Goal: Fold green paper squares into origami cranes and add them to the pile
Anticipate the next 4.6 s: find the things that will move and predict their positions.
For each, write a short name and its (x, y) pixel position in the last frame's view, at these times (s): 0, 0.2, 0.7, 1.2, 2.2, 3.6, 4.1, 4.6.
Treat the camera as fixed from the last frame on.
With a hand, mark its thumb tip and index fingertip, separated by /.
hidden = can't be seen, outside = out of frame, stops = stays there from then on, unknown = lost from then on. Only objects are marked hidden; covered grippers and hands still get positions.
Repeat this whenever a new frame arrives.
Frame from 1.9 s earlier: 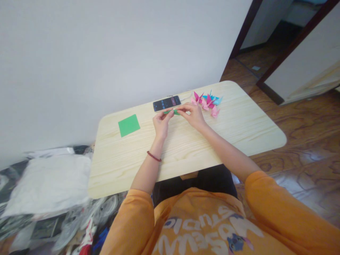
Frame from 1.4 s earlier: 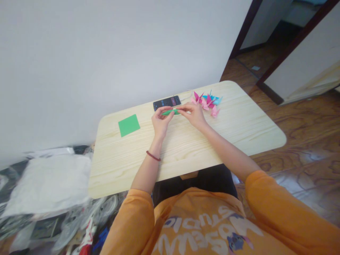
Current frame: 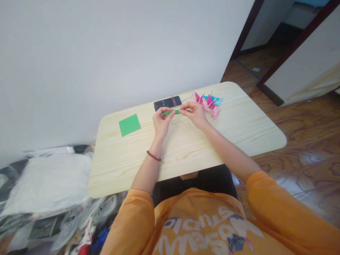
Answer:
left hand: (176, 111)/(171, 110) (176, 111)/(171, 111) (178, 112)/(171, 111) (178, 113)/(172, 113) (179, 115)/(175, 113) (178, 114)/(176, 112) stops

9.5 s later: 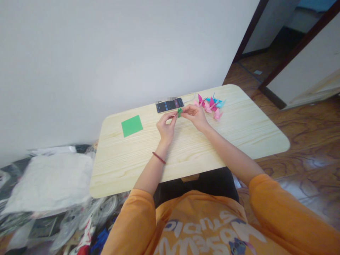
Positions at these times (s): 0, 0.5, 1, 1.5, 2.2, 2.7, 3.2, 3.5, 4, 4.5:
left hand: (177, 115)/(177, 113) (177, 115)/(176, 113) (176, 116)/(176, 114) (179, 114)/(171, 110) (182, 117)/(173, 115) (181, 117)/(175, 115) (179, 117)/(176, 115) (179, 116)/(176, 114) (181, 116)/(179, 114) (181, 116)/(178, 116)

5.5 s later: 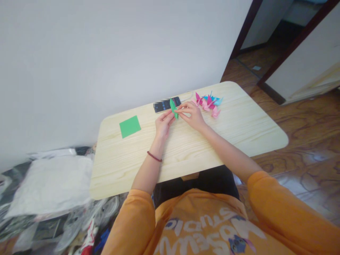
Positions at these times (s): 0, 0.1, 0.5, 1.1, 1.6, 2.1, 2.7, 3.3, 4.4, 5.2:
green origami paper: (174, 109) (175, 110) (177, 110) (177, 113) stops
right hand: (178, 112)/(174, 113) (180, 110)/(177, 110) (177, 112)/(179, 109) (177, 113)/(177, 111) (177, 113)/(176, 111) (177, 113)/(178, 107) (178, 113)/(178, 112) (178, 114)/(178, 114) (178, 114)/(179, 113) (177, 111)/(178, 111)

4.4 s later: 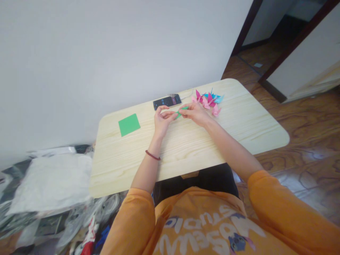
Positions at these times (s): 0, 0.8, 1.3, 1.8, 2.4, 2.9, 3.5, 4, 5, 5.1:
left hand: (179, 114)/(168, 109) (177, 112)/(168, 112) (176, 111)/(168, 111) (175, 110)/(167, 110) (178, 112)/(176, 109) (179, 113)/(176, 111) (179, 114)/(175, 110) (178, 112)/(176, 111) (180, 113)/(171, 111) (180, 113)/(169, 111)

